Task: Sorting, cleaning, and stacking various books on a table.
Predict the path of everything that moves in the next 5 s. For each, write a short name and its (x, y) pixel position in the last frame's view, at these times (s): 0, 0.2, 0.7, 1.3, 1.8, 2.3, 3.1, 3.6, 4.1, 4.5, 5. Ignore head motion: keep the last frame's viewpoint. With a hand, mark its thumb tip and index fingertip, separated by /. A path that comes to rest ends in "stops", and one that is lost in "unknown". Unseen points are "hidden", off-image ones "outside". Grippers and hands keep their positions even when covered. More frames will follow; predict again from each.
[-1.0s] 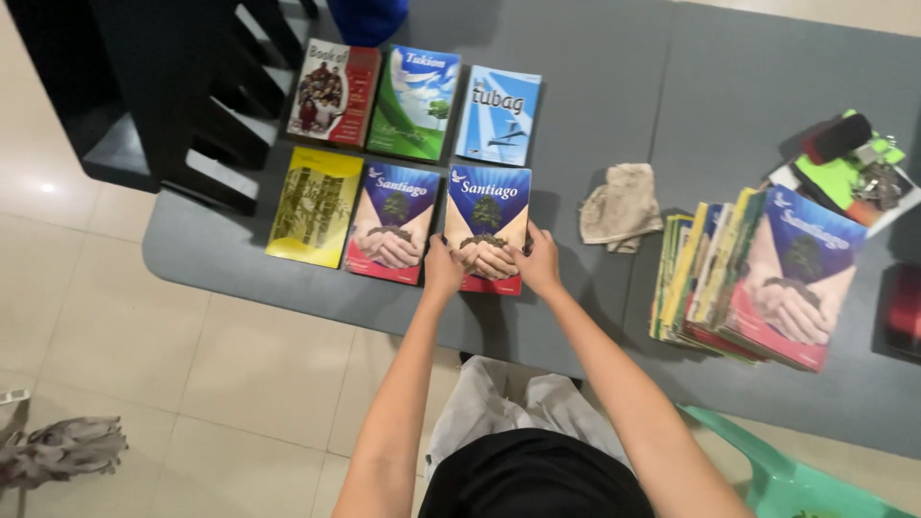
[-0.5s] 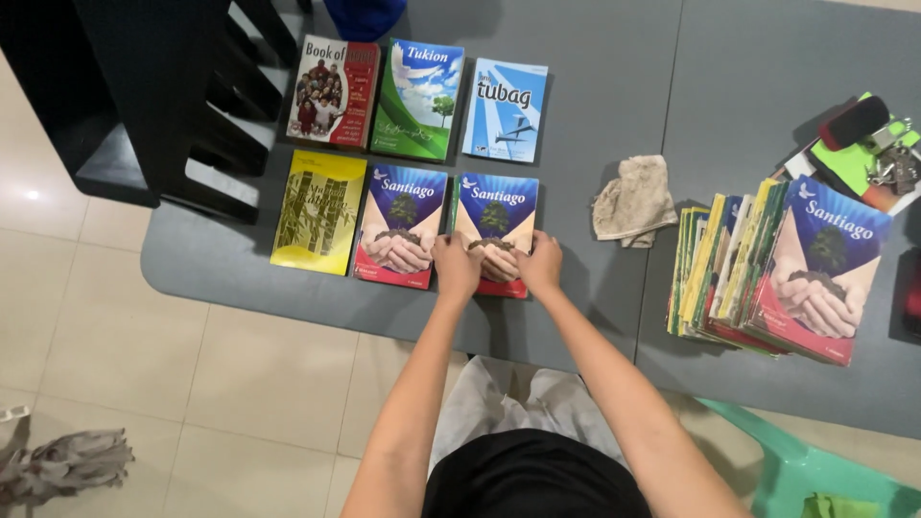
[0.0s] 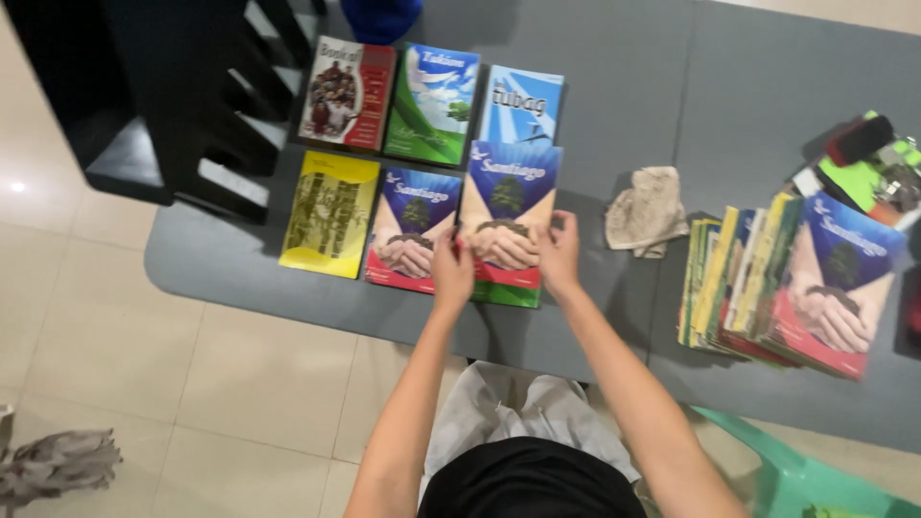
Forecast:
Santiago booklet stack, blue and red cover: (509, 214) (434, 226) (419, 230) (426, 233) stops
Tukion booklet stack, green and blue cover: (507, 294) (507, 294) (507, 294) (503, 240) (556, 248) (582, 249) (606, 237) (583, 245) (535, 243) (524, 235) (521, 247)
left hand: (467, 241)/(454, 227) (394, 249)/(385, 237) (384, 250)/(371, 240) (487, 247)/(476, 220) (521, 255)/(482, 235) (516, 255)/(474, 238) (548, 249)/(521, 215) (533, 256)/(513, 235) (501, 255)/(485, 250) (508, 251)/(476, 237) (556, 237)/(528, 209)
right hand: (540, 225)/(549, 215) (466, 233)/(473, 217) (440, 249)/(459, 226) (523, 250)/(565, 228) (558, 253)/(570, 243) (585, 252)/(591, 243) (594, 247)/(612, 220) (585, 257)/(589, 240) (549, 257)/(560, 248) (544, 254)/(554, 242) (663, 240)/(664, 220)

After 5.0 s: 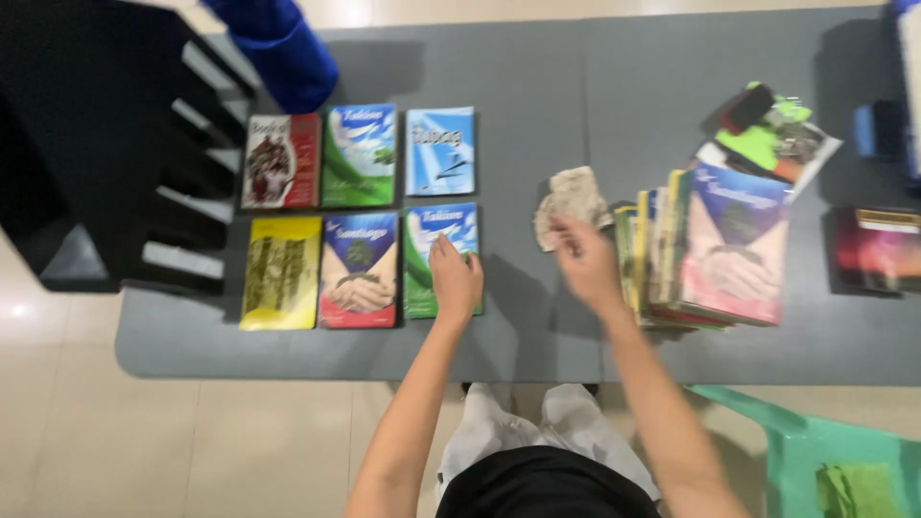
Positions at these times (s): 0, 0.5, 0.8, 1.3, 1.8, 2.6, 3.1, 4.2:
Santiago booklet stack, blue and red cover: (735, 243) (714, 253) (685, 257) (685, 263) (629, 263) (637, 238) (544, 267) (349, 280)
left hand: (469, 253)/(439, 233) (649, 238)/(641, 236) (626, 242)/(613, 226) (635, 249)/(625, 238) (587, 254)/(583, 254) (596, 245)/(591, 239) (517, 280)/(497, 251) (331, 295)/(315, 277)
right hand: (554, 237)/(554, 219) (716, 262)/(738, 235) (694, 270)/(704, 235) (715, 266)/(713, 240) (706, 258)/(727, 240) (681, 254)/(714, 229) (572, 276)/(578, 259) (388, 301)/(397, 274)

